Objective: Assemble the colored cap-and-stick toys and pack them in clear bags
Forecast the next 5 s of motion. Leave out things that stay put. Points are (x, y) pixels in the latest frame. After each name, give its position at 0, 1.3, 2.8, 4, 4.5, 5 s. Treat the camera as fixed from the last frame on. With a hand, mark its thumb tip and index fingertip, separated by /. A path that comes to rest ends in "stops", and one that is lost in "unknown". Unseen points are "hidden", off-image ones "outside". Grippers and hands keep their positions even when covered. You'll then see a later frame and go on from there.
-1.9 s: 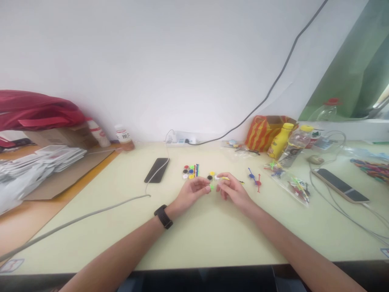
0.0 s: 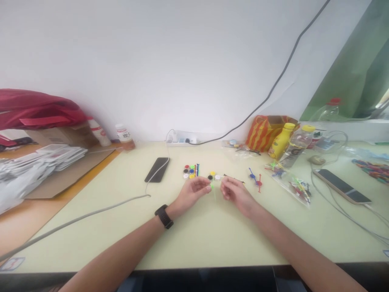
green cap-and-stick toy: (213, 186) hidden hidden (249, 178) stops
yellow cap: (213, 173) (213, 173) (213, 173) (213, 173) (212, 187) (213, 193)
yellow stick: hidden (235, 180) hidden hidden (219, 185) (226, 177)
left hand: (212, 189)/(212, 185) (214, 191)/(214, 187) (216, 203)/(219, 190) (214, 198)/(216, 185) (213, 194)/(212, 182) (215, 197)/(216, 194)
right hand: (222, 180)/(227, 191) (250, 177)/(251, 178) (233, 173)/(232, 173) (226, 178)/(220, 179) (228, 185)/(223, 188) (232, 181)/(227, 180)

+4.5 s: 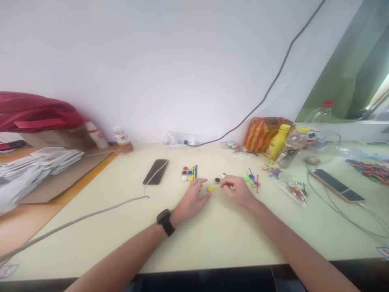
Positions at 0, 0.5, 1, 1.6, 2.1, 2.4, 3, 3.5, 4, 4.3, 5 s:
yellow stick: (218, 186) (224, 178) (220, 179) (225, 180) (220, 176) (207, 192) (210, 193) (214, 191) (212, 195) stops
left hand: (212, 194)/(211, 183) (214, 198)/(214, 194) (214, 199)/(214, 196) (212, 200)/(212, 196) (213, 194)/(213, 189) (214, 195)/(215, 189) (211, 195)/(214, 191) (214, 199)/(215, 197) (211, 191)/(211, 188) stops
right hand: (226, 186)/(222, 189) (231, 181)/(225, 181) (225, 185)/(217, 180) (225, 183)/(223, 183) (226, 178)/(222, 179) (216, 192)/(212, 185) (217, 193)/(218, 196) (218, 192)/(217, 191) (222, 187)/(217, 173) (223, 186)/(221, 192) (215, 192)/(216, 190)

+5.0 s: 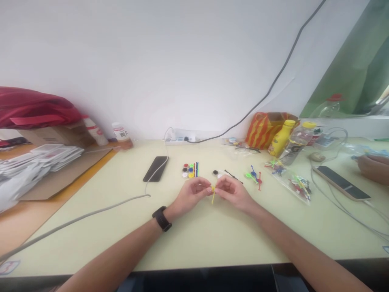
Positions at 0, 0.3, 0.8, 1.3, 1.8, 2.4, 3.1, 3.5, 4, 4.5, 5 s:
right hand: (216, 190)/(217, 188) (222, 184)/(221, 169) (221, 184)/(218, 180) (222, 183)/(230, 196) (219, 186)/(218, 181) (222, 185)/(229, 197) (222, 182)/(220, 168) (221, 184)/(226, 193) (220, 185)/(219, 175) (219, 187)/(224, 192) (216, 190)/(215, 187)

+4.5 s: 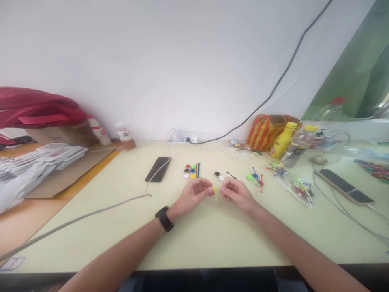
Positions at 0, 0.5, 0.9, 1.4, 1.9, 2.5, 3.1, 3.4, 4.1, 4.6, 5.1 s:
yellow cap: (215, 190) (216, 190) (244, 174) (246, 176) (249, 178) (252, 182) stops
yellow stick: (216, 192) (217, 195) hidden hidden hidden hidden (253, 183) stops
black cap: (217, 174) (217, 174) (217, 174) (217, 174) (217, 174) (217, 174) (212, 182) (209, 193) (212, 189) stops
black stick: (232, 175) (232, 175) (232, 175) (232, 175) (234, 176) (227, 177) (220, 183) (218, 193) (214, 190) stops
right hand: (221, 188)/(225, 193) (217, 191)/(217, 188) (244, 179)/(243, 173) (246, 178)/(243, 176) (239, 180)/(237, 183) (228, 179)/(224, 173) (224, 187)/(220, 182) (222, 196)/(222, 195) (217, 193)/(218, 192) (221, 189)/(221, 189) (221, 190)/(222, 189)

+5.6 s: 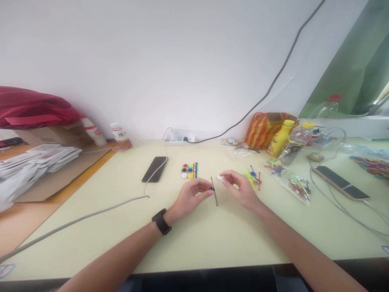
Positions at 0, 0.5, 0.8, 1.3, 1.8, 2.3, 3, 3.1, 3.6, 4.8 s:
black stick: (214, 191) (214, 190) (214, 190) (214, 190) (214, 190) (213, 187) (213, 191) (213, 191) (214, 190) (238, 180)
right hand: (222, 182)/(219, 178) (226, 180)/(226, 194) (218, 188)/(220, 187) (223, 183)/(221, 171) (218, 189)/(220, 189) (221, 181)/(218, 172) (215, 191)/(217, 188) (217, 189)/(216, 186) (222, 182)/(233, 199) (242, 186)/(239, 180)

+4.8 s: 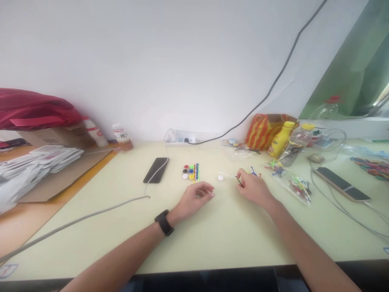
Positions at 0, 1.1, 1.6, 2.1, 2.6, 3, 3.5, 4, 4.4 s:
black stick: (239, 181) (248, 180) stops
white cap: (221, 178) (212, 196) (210, 189) (211, 188) (211, 190) (217, 195) (212, 186) stops
white stick: (229, 175) (216, 189) (217, 184) (214, 189) (214, 189) (219, 197) (215, 189) (216, 192) (215, 188)
right hand: (243, 186)/(240, 181) (224, 190)/(223, 193) (221, 185)/(221, 186) (217, 189)/(215, 190) (220, 187)/(219, 185) (222, 184)/(220, 182) (222, 186)/(216, 181) (223, 184)/(219, 169) (221, 185)/(226, 192)

